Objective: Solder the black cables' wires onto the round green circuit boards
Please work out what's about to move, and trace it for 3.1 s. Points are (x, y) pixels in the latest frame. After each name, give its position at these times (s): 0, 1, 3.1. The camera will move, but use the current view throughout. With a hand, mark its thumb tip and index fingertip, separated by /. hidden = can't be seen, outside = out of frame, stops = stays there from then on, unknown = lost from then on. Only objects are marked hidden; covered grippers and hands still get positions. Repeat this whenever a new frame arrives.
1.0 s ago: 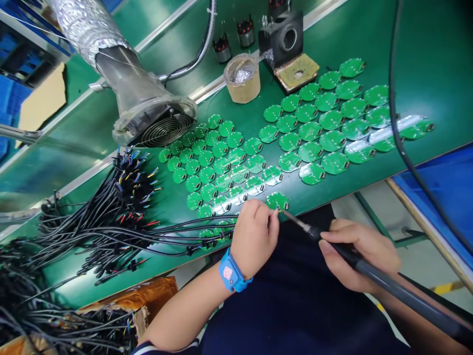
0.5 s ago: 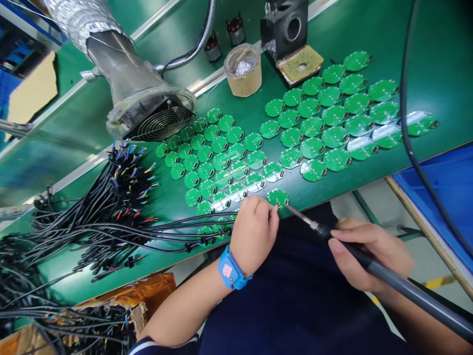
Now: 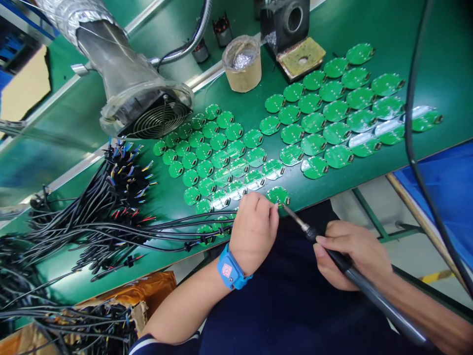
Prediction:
left hand: (277, 207)/(275, 211) (275, 204)/(275, 209) (148, 237)/(149, 232)

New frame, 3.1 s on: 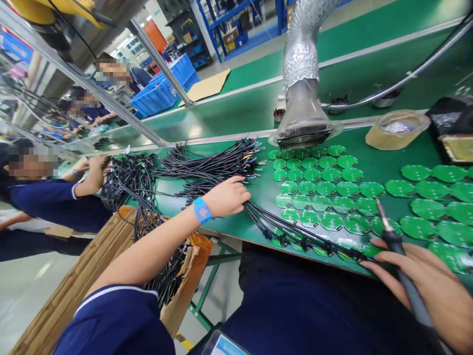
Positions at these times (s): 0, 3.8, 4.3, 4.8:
bunch of short black cables: hidden (215, 191) (193, 166) (297, 188)
left hand: (243, 205)/(245, 202) (213, 193)/(217, 187) (198, 170)/(196, 163) (296, 200)/(298, 176)

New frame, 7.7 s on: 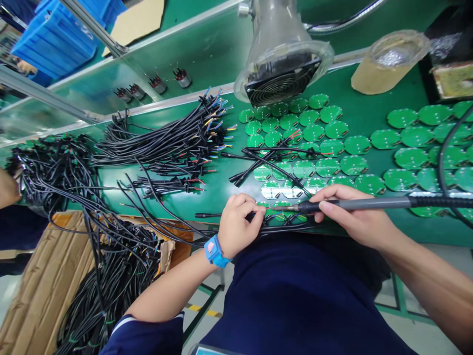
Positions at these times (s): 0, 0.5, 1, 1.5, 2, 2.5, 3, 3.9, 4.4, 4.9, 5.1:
soldering iron: (362, 204) (358, 204) (359, 208) (353, 204) (352, 203) (387, 209) (428, 206) (381, 203) (386, 201) (384, 204) (389, 202)
short black cable: (275, 168) (275, 168) (275, 168) (275, 168) (275, 168) (275, 168) (296, 177) (258, 206) (261, 210) stops
left hand: (264, 210)/(263, 215) (265, 209)/(264, 215) (265, 211)/(264, 216) (266, 210)/(265, 215) (265, 209)/(262, 216) (264, 207)/(260, 215) (301, 192)/(302, 188) (279, 207)/(278, 209) (285, 208)/(284, 211) stops
right hand: (319, 204)/(313, 202) (317, 204)/(311, 202) (318, 207)/(314, 204) (316, 203)/(311, 200) (315, 204)/(311, 199) (366, 204)/(362, 196) (398, 196)/(400, 196) (362, 197)/(356, 196) (350, 197)/(342, 197) (350, 201)/(342, 199) (353, 196)/(345, 196)

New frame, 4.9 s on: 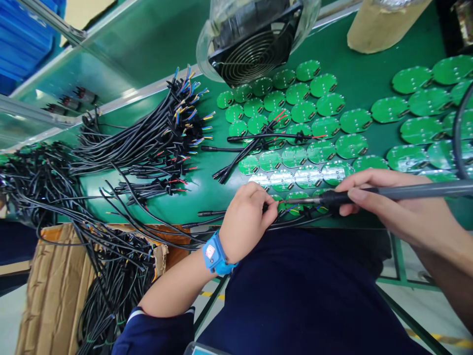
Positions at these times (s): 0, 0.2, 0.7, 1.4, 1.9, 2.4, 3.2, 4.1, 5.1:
soldering iron: (388, 193) (394, 191) (389, 192) (424, 191) outside outside (457, 191) (458, 191) (464, 193)
short black cable: (244, 213) (244, 213) (245, 212) (246, 210) hidden hidden (231, 217) stops
short black cable: (276, 136) (276, 136) (276, 136) (276, 136) (273, 138) (266, 182) (257, 185) (251, 197) (254, 195)
left hand: (275, 203)/(274, 207) (275, 203)/(274, 207) (274, 203)/(273, 208) (275, 203)/(272, 210) (306, 143)/(305, 143) (310, 193)/(309, 194) (303, 198)/(302, 201) (304, 203)/(296, 204) (300, 208)/(305, 202)
right hand: (347, 192)/(338, 190) (351, 186)/(341, 185) (343, 189)/(335, 187) (387, 184)/(376, 181) (432, 191)/(421, 186) (403, 182)/(388, 185) (386, 185)/(372, 189) (387, 187)/(374, 190) (394, 187)/(380, 190)

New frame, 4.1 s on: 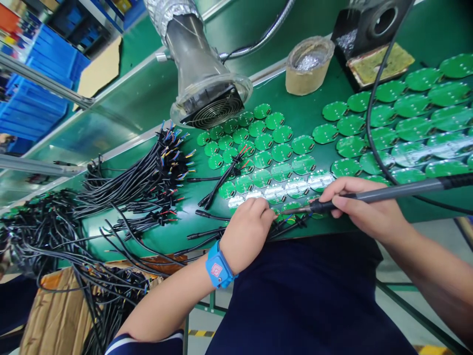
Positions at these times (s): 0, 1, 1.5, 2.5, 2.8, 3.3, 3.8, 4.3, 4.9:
soldering iron: (373, 195) (378, 196) (376, 200) (396, 215) (405, 215) (428, 216) (424, 215) (428, 211) (427, 215)
short black cable: (222, 178) (222, 178) (222, 178) (222, 178) (223, 167) (253, 204) (254, 208) stops
left hand: (274, 219)/(271, 220) (271, 223)/(277, 217) (275, 223)/(277, 219) (271, 222)/(275, 220) (245, 159)/(242, 157) (292, 207)/(292, 205) (296, 207)/(294, 211) (297, 207)/(295, 212) (299, 210)/(298, 212)
right hand: (329, 197)/(322, 200) (333, 197)/(327, 200) (327, 201)/(321, 203) (360, 205)/(349, 201) unknown

